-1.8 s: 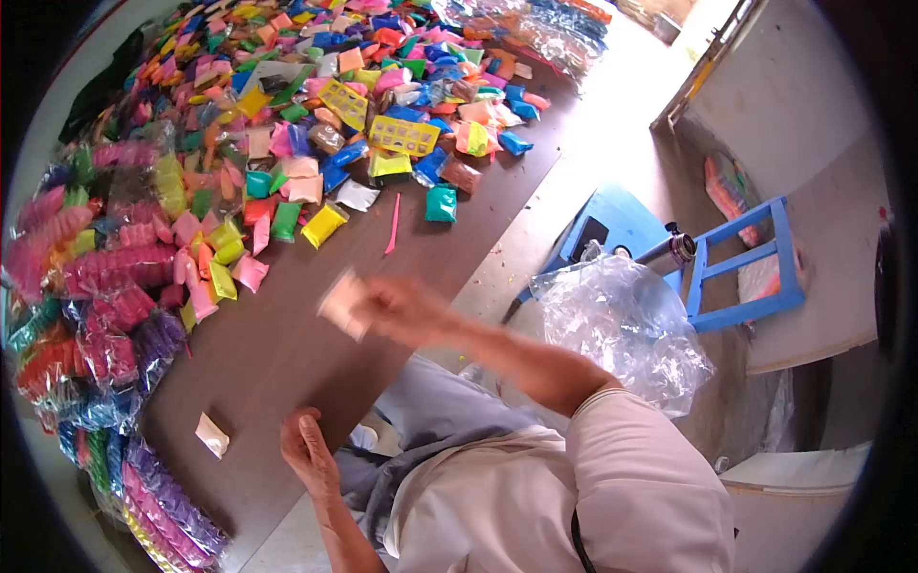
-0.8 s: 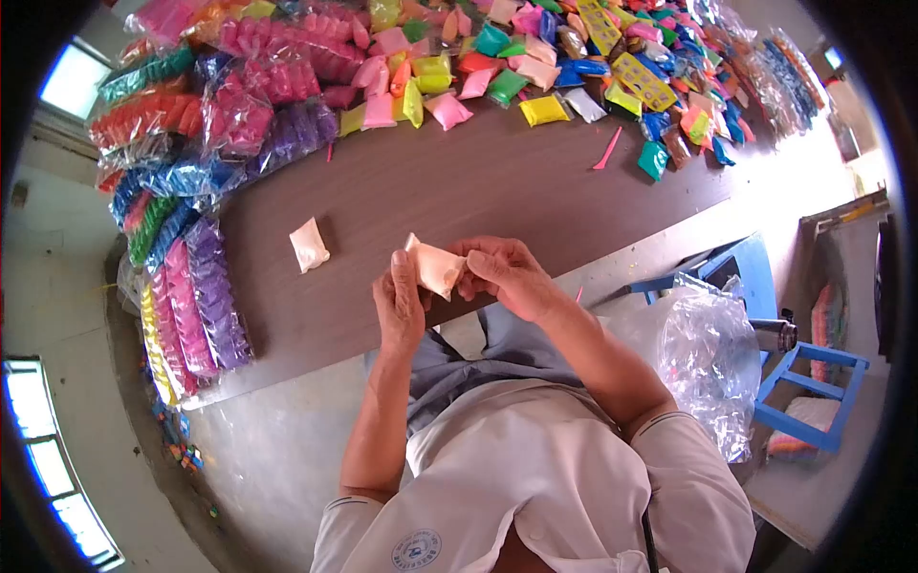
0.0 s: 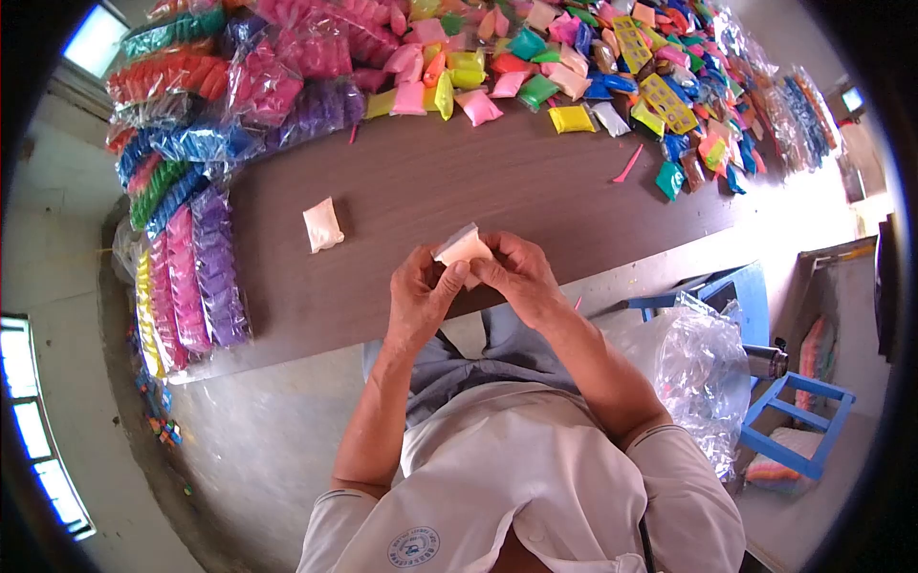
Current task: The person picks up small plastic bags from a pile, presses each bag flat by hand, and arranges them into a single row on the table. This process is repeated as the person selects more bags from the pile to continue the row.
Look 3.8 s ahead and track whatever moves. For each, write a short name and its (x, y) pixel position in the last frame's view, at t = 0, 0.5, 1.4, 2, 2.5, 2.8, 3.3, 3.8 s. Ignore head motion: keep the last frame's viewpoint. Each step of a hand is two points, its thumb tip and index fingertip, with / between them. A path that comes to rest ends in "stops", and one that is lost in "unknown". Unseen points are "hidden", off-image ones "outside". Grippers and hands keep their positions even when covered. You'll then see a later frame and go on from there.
small peach plastic bag: (323, 225) (323, 225) (323, 225) (309, 225) (281, 223) (275, 231) (277, 222) (277, 222)
small peach plastic bag: (463, 252) (468, 255) (356, 209) hidden hidden hidden (304, 209) (304, 209)
left hand: (461, 258)/(457, 257) (455, 262)/(448, 268) (448, 267)/(452, 270) (455, 272)/(454, 269) (435, 269)/(442, 276) (427, 270)/(432, 275) (449, 272)/(445, 289) (452, 272)/(448, 286)
right hand: (474, 259)/(462, 251) (467, 264)/(472, 262) (375, 233)/(355, 218) (319, 239)/(296, 211) (285, 238)/(271, 210) (279, 247)/(268, 211) (570, 84)/(574, 76) (573, 90)/(582, 80)

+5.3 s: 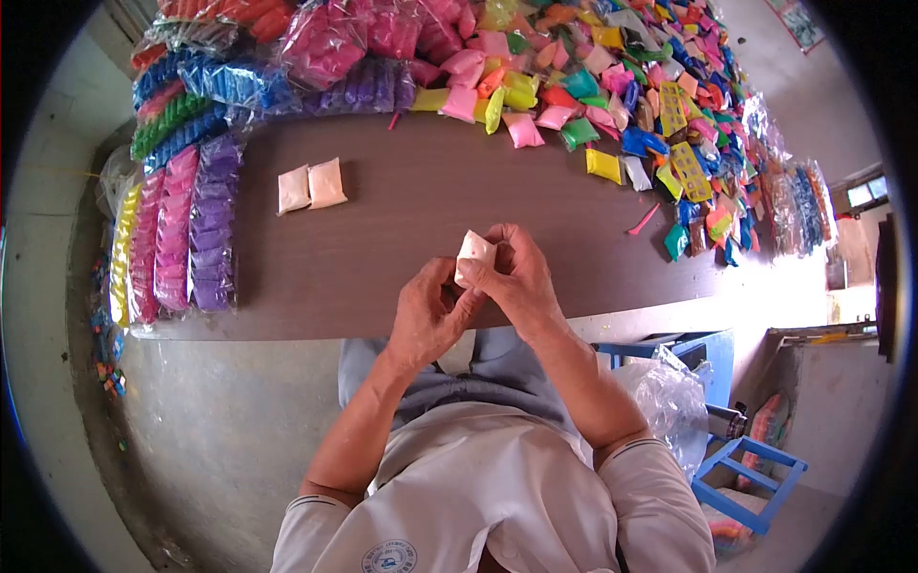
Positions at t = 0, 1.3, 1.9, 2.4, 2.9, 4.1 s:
left hand: (483, 285)/(468, 274) (453, 276)/(457, 280) (456, 274)/(461, 279) (457, 272)/(466, 273) (459, 273)/(457, 283) (457, 276)/(454, 290)
right hand: (467, 259)/(482, 239) (477, 264)/(464, 259) (469, 269)/(457, 264) (474, 259)/(458, 254) (469, 257)/(463, 252) (493, 237)/(504, 243)

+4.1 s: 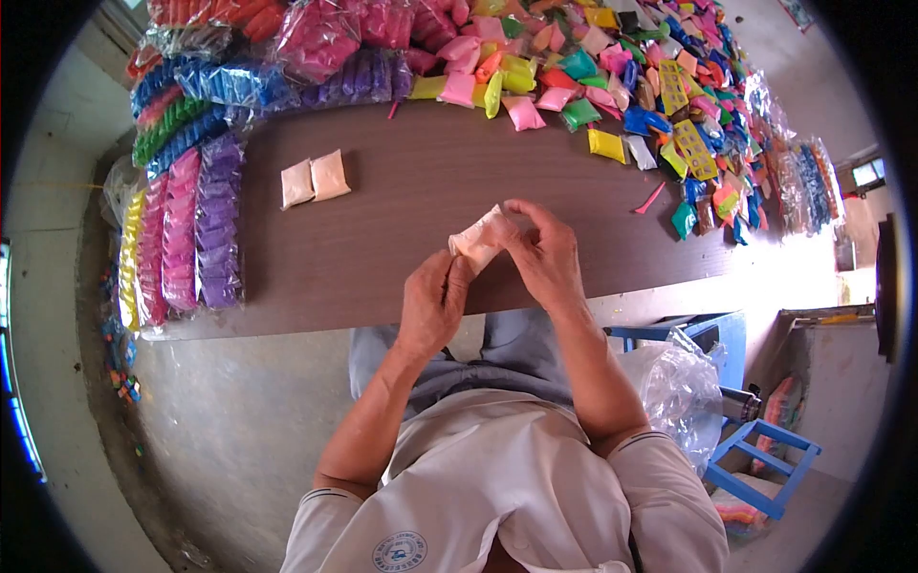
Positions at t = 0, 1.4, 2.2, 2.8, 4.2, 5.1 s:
small peach plastic bag: (480, 239) (479, 246) (431, 210) (362, 163) stops
small peach plastic bag: hidden hidden hidden hidden (626, 80) (486, 234)
left hand: (463, 260)/(461, 274) (462, 259)/(462, 267) (417, 230)/(430, 241) (376, 225)/(391, 244) (402, 226)/(405, 248) (482, 248)/(469, 251)
right hand: (498, 219)/(510, 225) (485, 224)/(473, 226) (425, 212)/(423, 215) (366, 151)/(374, 135) (615, 87)/(626, 84) (495, 249)/(486, 249)

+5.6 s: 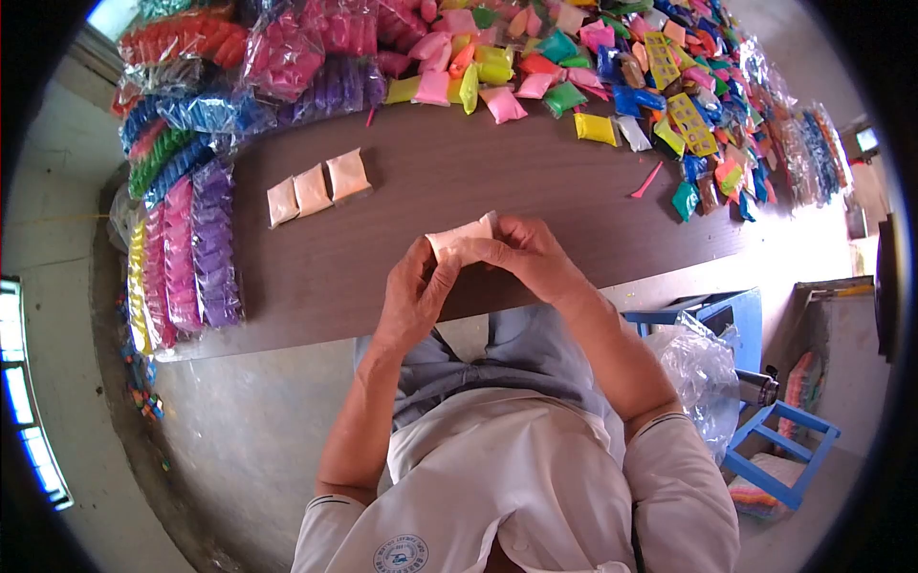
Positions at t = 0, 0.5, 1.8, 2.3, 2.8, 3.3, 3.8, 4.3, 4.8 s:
small peach plastic bag: (460, 241) (464, 256) (452, 237) (397, 154) (382, 159) (394, 159) stops
small peach plastic bag: (568, 19) (568, 19) (568, 19) (568, 19) (568, 19) (568, 19) (572, 18) (577, 16) (474, 249)
right hand: (475, 247)/(469, 245) (475, 256)/(466, 243) (461, 228)/(448, 228) (398, 136)/(400, 124) (378, 165)/(381, 160) (471, 123)/(471, 115) (582, 24)/(588, 13) (576, 23)/(585, 17) (477, 265)/(471, 240)

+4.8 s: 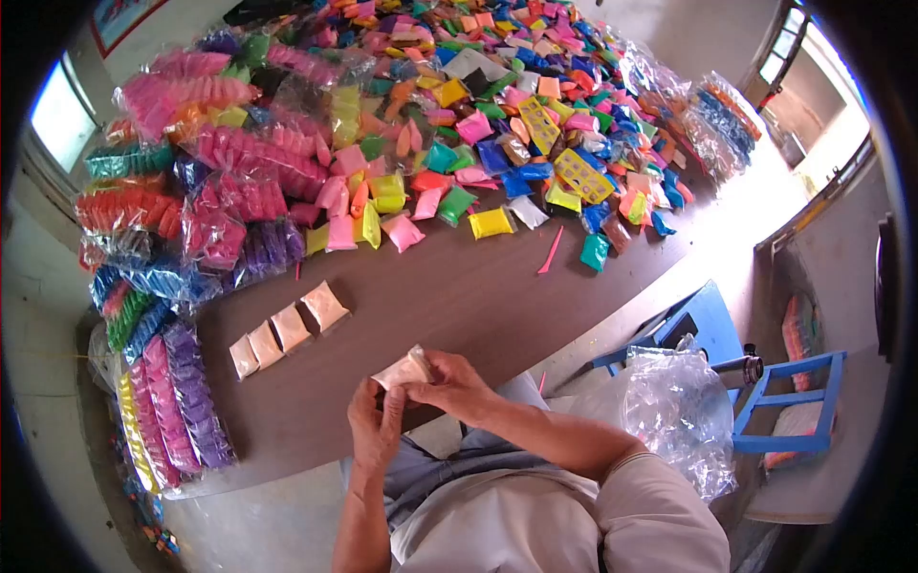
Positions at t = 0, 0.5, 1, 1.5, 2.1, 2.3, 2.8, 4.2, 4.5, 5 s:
small peach plastic bag: (403, 371) (396, 375) (395, 381) (391, 386) (389, 385) (387, 382) (390, 384) (399, 378) (399, 375) (391, 377)
left hand: (394, 384)/(397, 382) (387, 386)/(394, 384) (382, 385)/(394, 388) (378, 387)/(390, 394) (388, 391)/(385, 392) (389, 392)/(386, 396) (390, 390)/(389, 391) (393, 392)/(393, 390) (399, 393)/(396, 391) (399, 394)/(395, 404)
right hand: (407, 385)/(398, 365) (404, 380)/(399, 382) (398, 379)/(384, 371) (390, 389)/(387, 384) (394, 383)/(385, 378) (391, 379)/(381, 378) (392, 369)/(382, 372) (394, 373)/(393, 371) (393, 373)/(389, 358) (382, 376)/(377, 367)

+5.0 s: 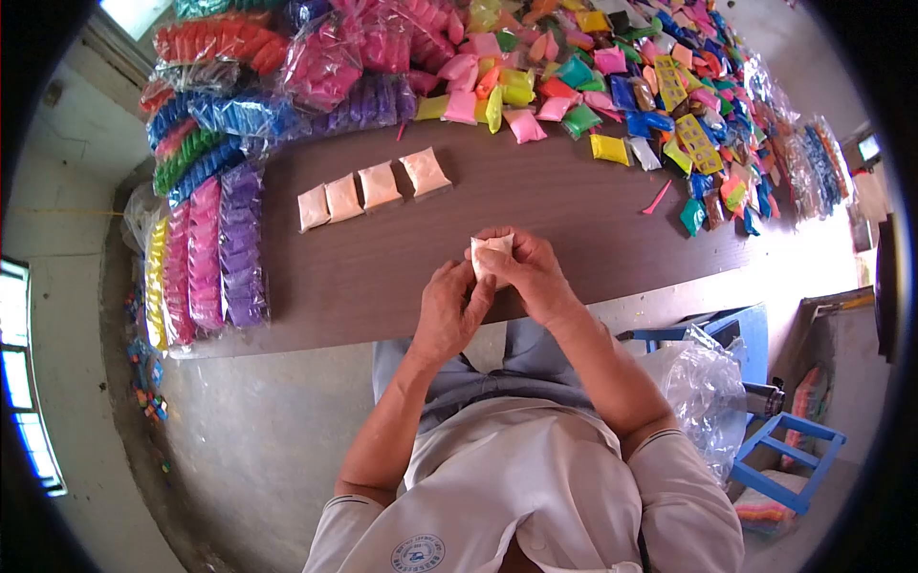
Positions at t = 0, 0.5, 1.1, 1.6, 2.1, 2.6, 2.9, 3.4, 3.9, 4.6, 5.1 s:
small peach plastic bag: (492, 258) (492, 260) (494, 261) (492, 259) (491, 258) (490, 254) (493, 255) (485, 160) (454, 172) (467, 173) (476, 174)
right hand: (484, 253)/(477, 243) (485, 247)/(477, 241) (503, 246)/(485, 244) (504, 245)/(483, 243) (504, 248)/(484, 245) (497, 257)/(489, 255) (497, 255)/(492, 260) (490, 153)/(500, 142) (452, 167)/(472, 158) (425, 199)/(420, 163) (744, 164)/(755, 158)

